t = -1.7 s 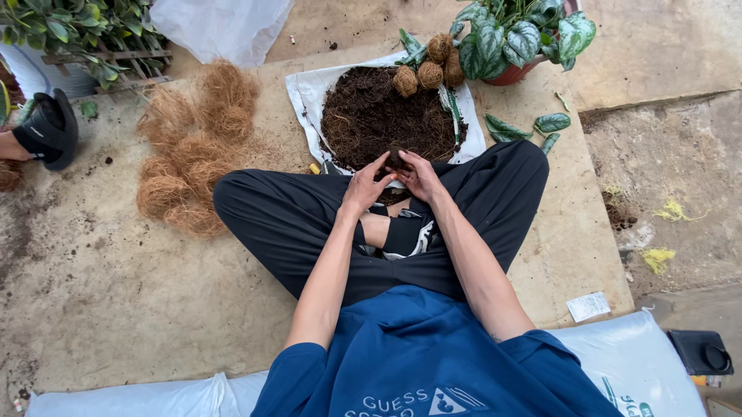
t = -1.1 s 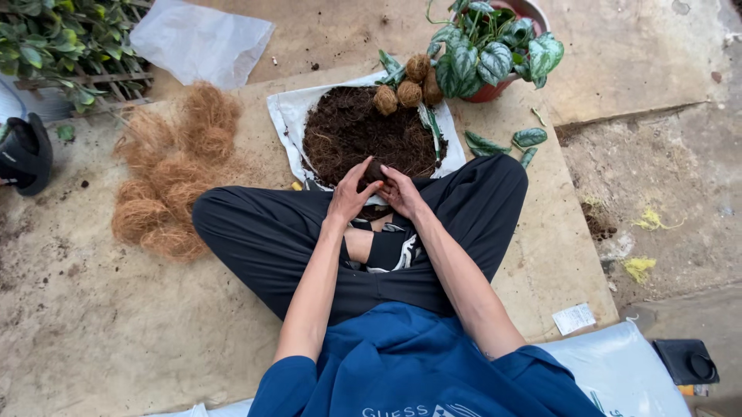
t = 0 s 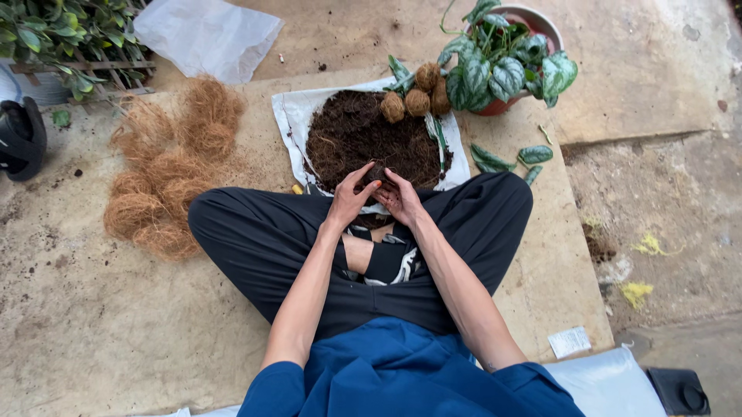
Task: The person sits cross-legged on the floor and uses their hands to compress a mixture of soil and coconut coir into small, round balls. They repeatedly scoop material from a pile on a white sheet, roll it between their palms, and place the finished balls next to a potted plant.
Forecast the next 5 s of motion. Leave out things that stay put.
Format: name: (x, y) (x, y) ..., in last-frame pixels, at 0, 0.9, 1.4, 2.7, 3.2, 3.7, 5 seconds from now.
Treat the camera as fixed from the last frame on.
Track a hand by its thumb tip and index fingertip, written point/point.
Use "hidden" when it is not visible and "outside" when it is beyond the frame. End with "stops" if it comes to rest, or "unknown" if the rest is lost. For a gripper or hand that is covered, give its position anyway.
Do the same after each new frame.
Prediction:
dark soil ball: (377, 176) (372, 158) (372, 146) (384, 147) (379, 148) (378, 136) (373, 146)
left hand: (379, 183)/(373, 162) (354, 138)/(352, 132) (363, 138)/(363, 135) (371, 137)/(368, 130) (384, 146)/(383, 132) (368, 136)/(372, 125) (369, 139)/(368, 131)
right hand: (390, 169)/(379, 173) (370, 140)/(367, 151) (381, 131)/(371, 135) (390, 125)/(383, 135) (391, 126)/(379, 138) (391, 124)/(378, 131) (383, 129)/(369, 136)

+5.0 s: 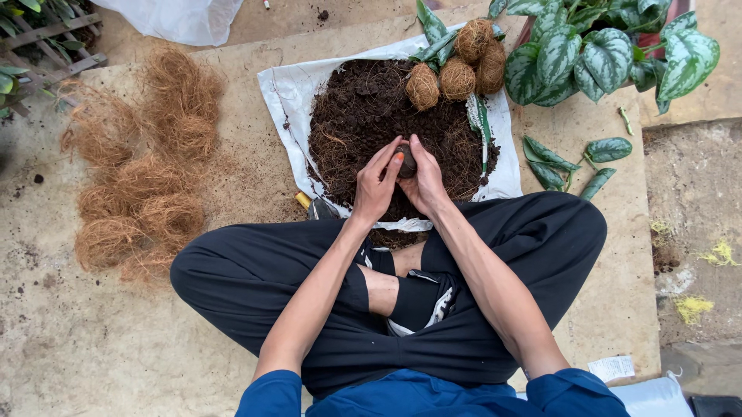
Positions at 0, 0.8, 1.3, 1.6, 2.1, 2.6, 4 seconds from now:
dark soil ball: (405, 161) (400, 167) (386, 166) (361, 168) (359, 170) (352, 163) (350, 163)
left hand: (400, 158)/(398, 139) (394, 156)/(399, 139) (372, 149)/(383, 136) (351, 147)/(364, 139) (348, 149)/(360, 156) (339, 144)/(350, 149) (336, 146)/(348, 150)
right hand: (417, 137)/(398, 145) (406, 144)/(398, 138) (406, 149)/(382, 153) (375, 168)/(369, 154) (383, 164)/(395, 134) (368, 213)/(375, 166) (404, 151)/(400, 150)

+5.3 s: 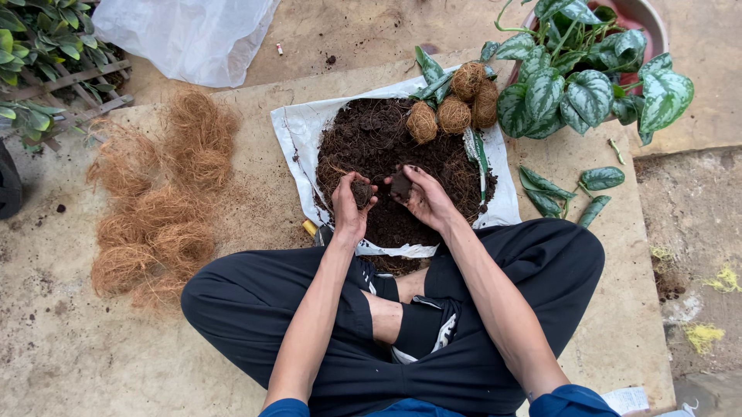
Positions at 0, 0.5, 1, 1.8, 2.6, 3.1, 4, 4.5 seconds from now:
dark soil ball: (361, 192) (361, 192) (362, 192) (363, 193) (392, 201) (393, 210) (392, 202) (392, 202)
small clump of dark soil: (401, 185) (413, 194) (420, 195) (422, 195) hidden hidden hidden hidden
left hand: (350, 174)/(361, 179) (349, 174)/(360, 179) (352, 174)/(363, 180) (352, 174)/(363, 179) (389, 187)/(393, 190) (389, 193)/(388, 194) (395, 188)/(400, 188) (385, 188)/(394, 199)
right hand: (408, 164)/(401, 168) (404, 177)/(398, 171) (417, 161)/(426, 189) (416, 160)/(424, 185) (415, 165)/(410, 184) (395, 181)/(379, 176) (397, 177)/(392, 162) (395, 177)/(388, 166)

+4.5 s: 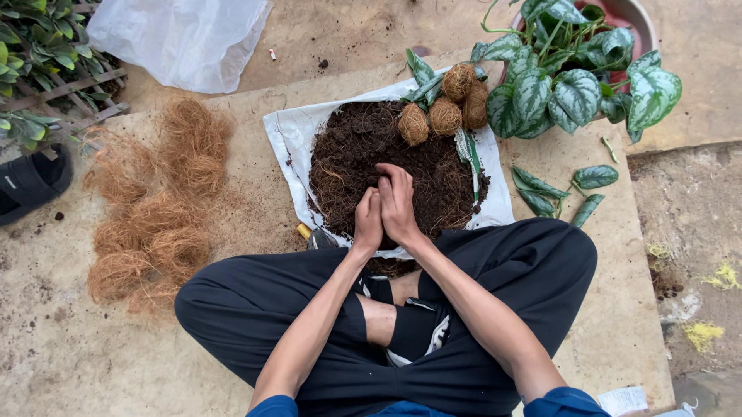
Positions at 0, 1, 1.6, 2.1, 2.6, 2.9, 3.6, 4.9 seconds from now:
dark soil ball: (384, 206) (402, 188) (398, 190) (391, 202) (388, 205) (380, 208) (382, 204) (388, 208)
left hand: (376, 192)/(386, 202) (348, 176)/(355, 161) (370, 184)/(377, 175) (376, 184)/(377, 173) (352, 184)/(357, 163) (355, 183)/(353, 167) (351, 178)/(352, 168) (375, 191)/(372, 173)
right hand: (384, 181)/(379, 171) (393, 177)/(391, 172) (385, 192)/(386, 187) (390, 176)/(380, 181) (385, 179)/(375, 187) (377, 185)/(371, 205) (387, 179)/(374, 177) (393, 188)/(382, 193)

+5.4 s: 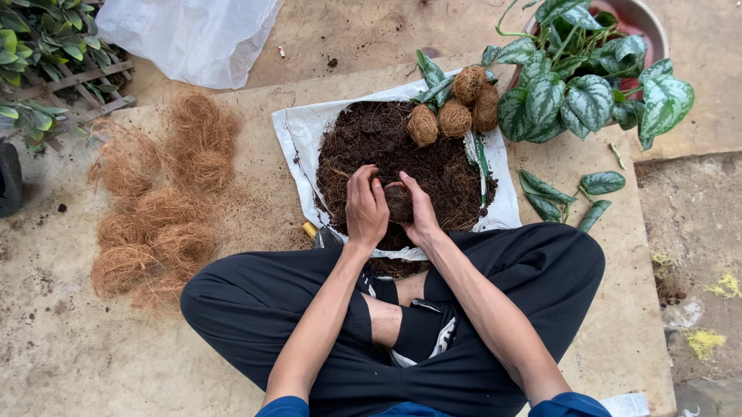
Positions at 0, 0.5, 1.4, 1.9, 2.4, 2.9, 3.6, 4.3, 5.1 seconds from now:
left hand: (375, 179)/(372, 169) (391, 189)/(391, 177) (378, 189)/(381, 177) (387, 182)/(387, 173) (368, 182)/(371, 169) (398, 194)/(399, 180) (373, 183)/(369, 169) (379, 180)/(381, 168) (397, 193)/(397, 182)
right hand: (405, 173)/(390, 184) (394, 189)/(382, 192) (392, 187)/(384, 199) (394, 186)/(393, 193) (400, 173)/(383, 184) (392, 192)/(382, 191) (403, 175)/(389, 193) (399, 182)/(397, 188) (395, 190)/(386, 203)

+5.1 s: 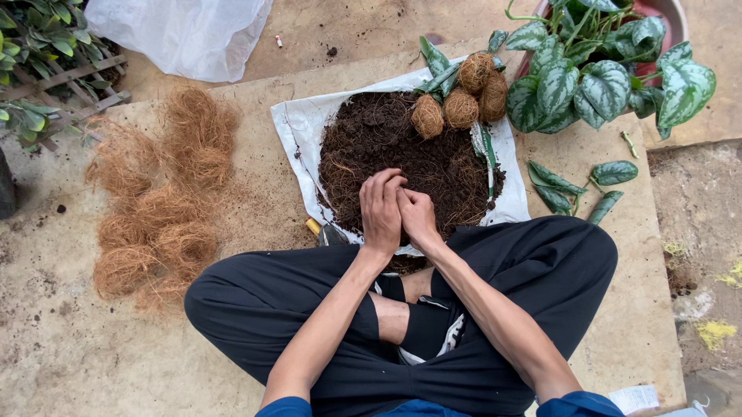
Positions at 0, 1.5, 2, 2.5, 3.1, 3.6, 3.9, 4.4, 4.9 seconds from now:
dark soil ball: (400, 208) (400, 206) (395, 200) (400, 204) (397, 203) (396, 205) (398, 206) (392, 194) (396, 204)
left hand: (399, 191)/(399, 179) (394, 183)/(394, 171) (368, 183)/(369, 168) (389, 186)/(390, 173) (374, 185)/(373, 168) (383, 190)/(381, 173) (391, 189)/(390, 177) (365, 183)/(361, 168) (380, 188)/(380, 173)
right hand: (397, 187)/(388, 201) (397, 184)/(389, 195) (399, 170)/(393, 183) (398, 177)/(388, 190) (404, 174)/(398, 188) (396, 177)/(391, 195) (395, 185)/(391, 199) (408, 173)/(392, 178) (401, 177)/(388, 193)

